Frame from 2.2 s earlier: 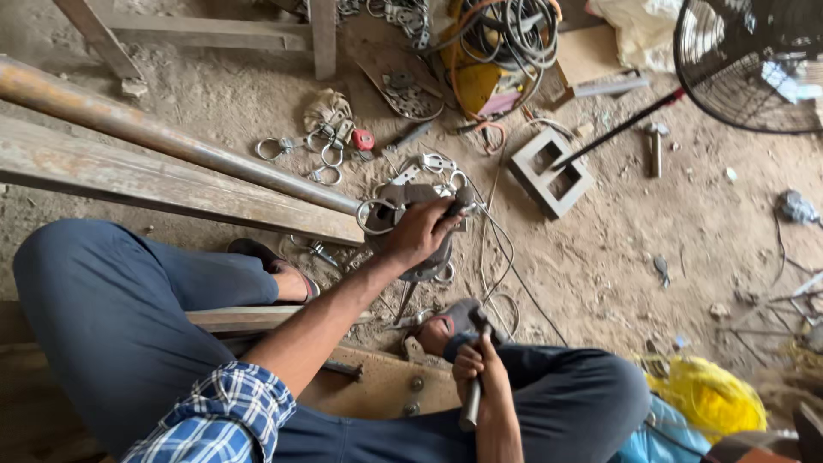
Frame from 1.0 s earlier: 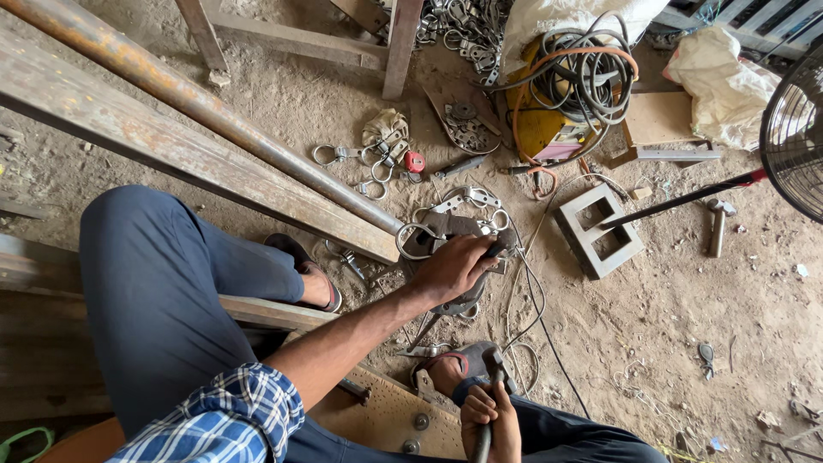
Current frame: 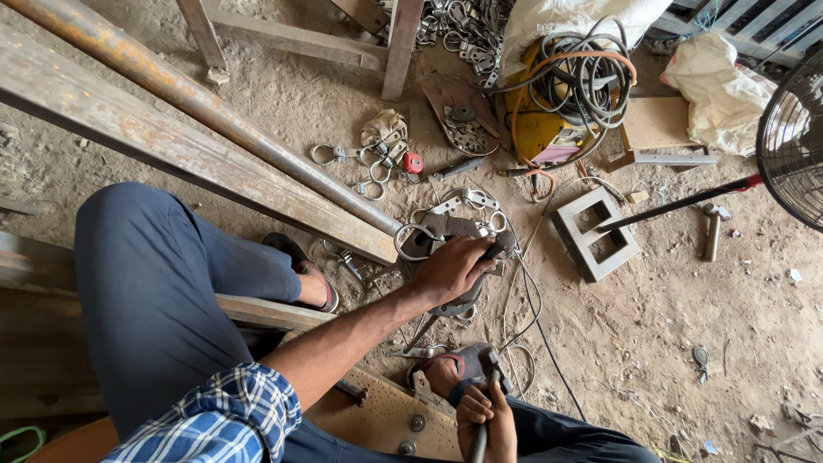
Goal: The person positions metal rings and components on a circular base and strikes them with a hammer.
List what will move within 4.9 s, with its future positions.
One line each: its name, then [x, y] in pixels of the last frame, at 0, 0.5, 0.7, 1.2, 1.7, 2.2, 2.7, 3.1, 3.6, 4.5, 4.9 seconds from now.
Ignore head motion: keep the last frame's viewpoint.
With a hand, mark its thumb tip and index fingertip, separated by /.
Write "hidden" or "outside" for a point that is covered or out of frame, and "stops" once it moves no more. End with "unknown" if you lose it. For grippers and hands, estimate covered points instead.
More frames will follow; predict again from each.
short steel punch: [496, 247] [497, 248] [497, 247] [496, 247] [497, 248] [496, 247] [497, 247] [497, 248] [497, 248] [497, 247] [453, 243]
left hand: [493, 265]/[496, 245] [493, 265]/[494, 247] [493, 264]/[495, 247] [494, 264]/[494, 252] [492, 264]/[494, 250] [493, 264]/[494, 247] [494, 264]/[495, 247] [493, 263]/[494, 248] [494, 264]/[494, 250] [491, 261]/[495, 250] [464, 259]/[468, 255]

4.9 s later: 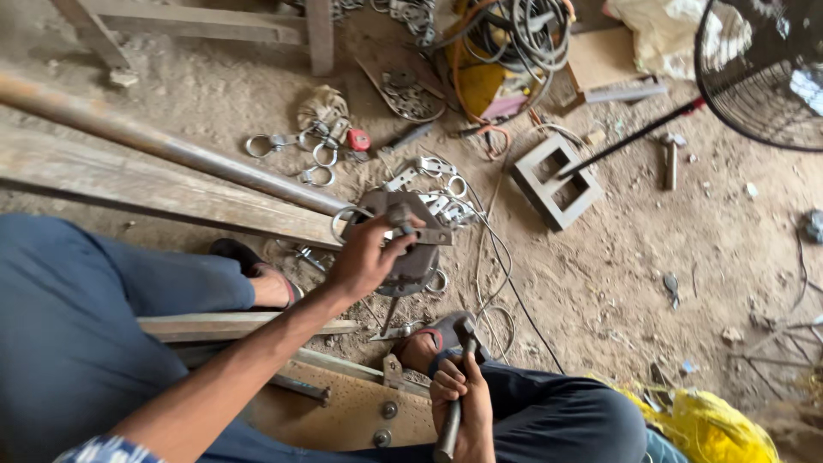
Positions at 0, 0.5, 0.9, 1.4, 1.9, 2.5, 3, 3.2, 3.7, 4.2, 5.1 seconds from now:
dark steel hammer with metal handle: [458, 381] [457, 385] [457, 384] [456, 382] [461, 357] [498, 265] [466, 340] [467, 370] [462, 386] [459, 385] [454, 342]
short steel punch: [400, 221] [404, 219] [408, 212] [413, 217] [428, 221] [434, 231] [436, 228] [421, 212] [415, 211] [421, 210] [433, 203]
left hand: [413, 237]/[418, 231] [419, 227]/[419, 219] [423, 227]/[421, 223] [426, 234]/[423, 227] [434, 239]/[430, 230] [434, 240]/[431, 232] [436, 239]/[430, 227] [427, 226]/[427, 223] [427, 228]/[416, 226] [428, 227]/[417, 224] [437, 221]/[436, 207]
right hand: [472, 353]/[463, 365] [471, 356]/[462, 369] [471, 357]/[459, 366] [470, 355]/[460, 366] [471, 343]/[451, 357] [486, 282]/[490, 284] [453, 350]/[456, 354] [472, 372]/[451, 377] [469, 373]/[449, 383] [465, 372]/[446, 383] [456, 323]/[448, 336]

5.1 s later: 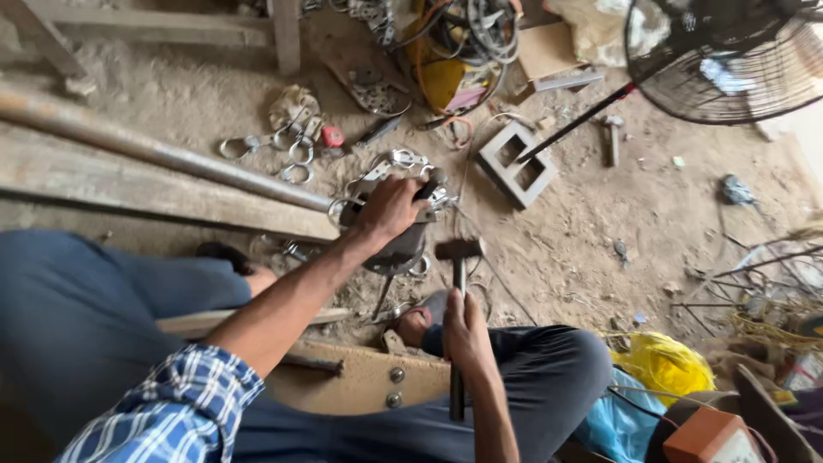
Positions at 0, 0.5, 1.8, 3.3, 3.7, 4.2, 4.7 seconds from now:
dark steel hammer with metal handle: [459, 309] [459, 340] [447, 348] [453, 323] [474, 258] [611, 241] [467, 348]
short steel punch: [428, 185] [432, 190] [411, 194] [417, 206] [420, 202] [423, 201] [408, 193]
left hand: [434, 202]/[431, 189] [431, 205]/[428, 192] [423, 203]/[420, 201] [423, 220]/[417, 208] [423, 218]/[419, 209] [421, 211]/[422, 202] [422, 202]/[416, 201]
right hand: [460, 291]/[453, 305] [463, 319]/[453, 332] [454, 322]/[444, 335] [459, 308]/[442, 320] [463, 258]/[464, 272] [485, 245]/[493, 245] [475, 335]/[460, 350]

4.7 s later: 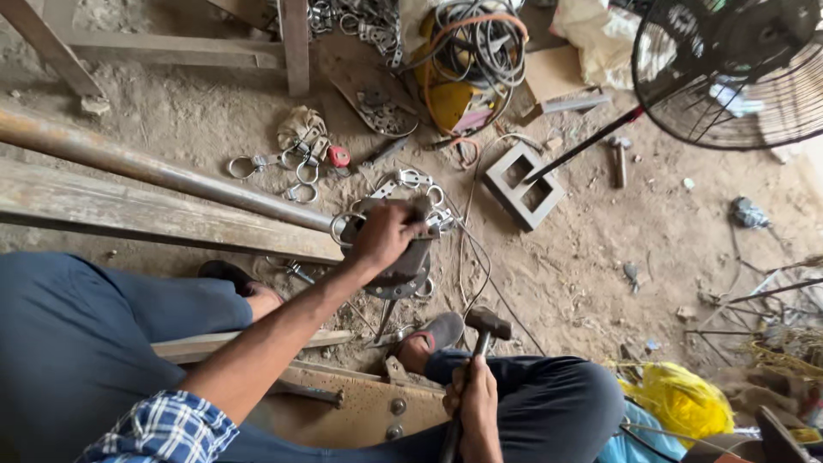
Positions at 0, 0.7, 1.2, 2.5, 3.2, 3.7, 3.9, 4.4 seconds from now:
dark steel hammer with metal handle: [473, 369] [470, 369] [483, 284] [467, 373] [460, 372] [469, 290] [474, 262] [467, 312]
short steel punch: [417, 212] [416, 213] [432, 224] [399, 197] [413, 217] [426, 224] [423, 225] [427, 216]
left hand: [430, 222]/[424, 219] [427, 230]/[423, 221] [431, 233]/[425, 225] [412, 214]/[411, 208] [424, 232]/[417, 224] [426, 236]/[423, 227] [424, 236]/[422, 227] [429, 224]/[430, 212]
right hand: [482, 356]/[466, 371] [480, 348]/[462, 361] [470, 288]/[468, 302] [473, 355]/[458, 372] [466, 351]/[450, 367] [458, 288]/[461, 295] [469, 254]/[467, 266] [460, 306]/[455, 314]

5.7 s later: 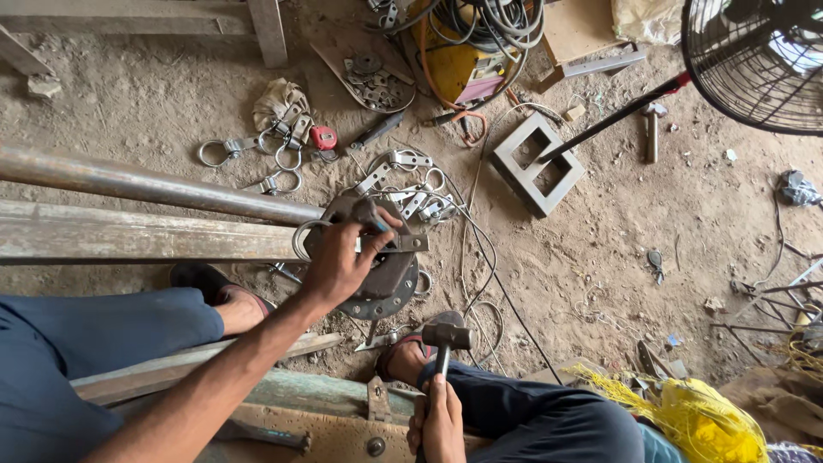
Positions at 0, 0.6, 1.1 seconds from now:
short steel punch: [373, 219] [384, 229] [397, 238]
left hand: [390, 233]/[394, 228] [398, 246]/[399, 237] [413, 251]/[411, 239]

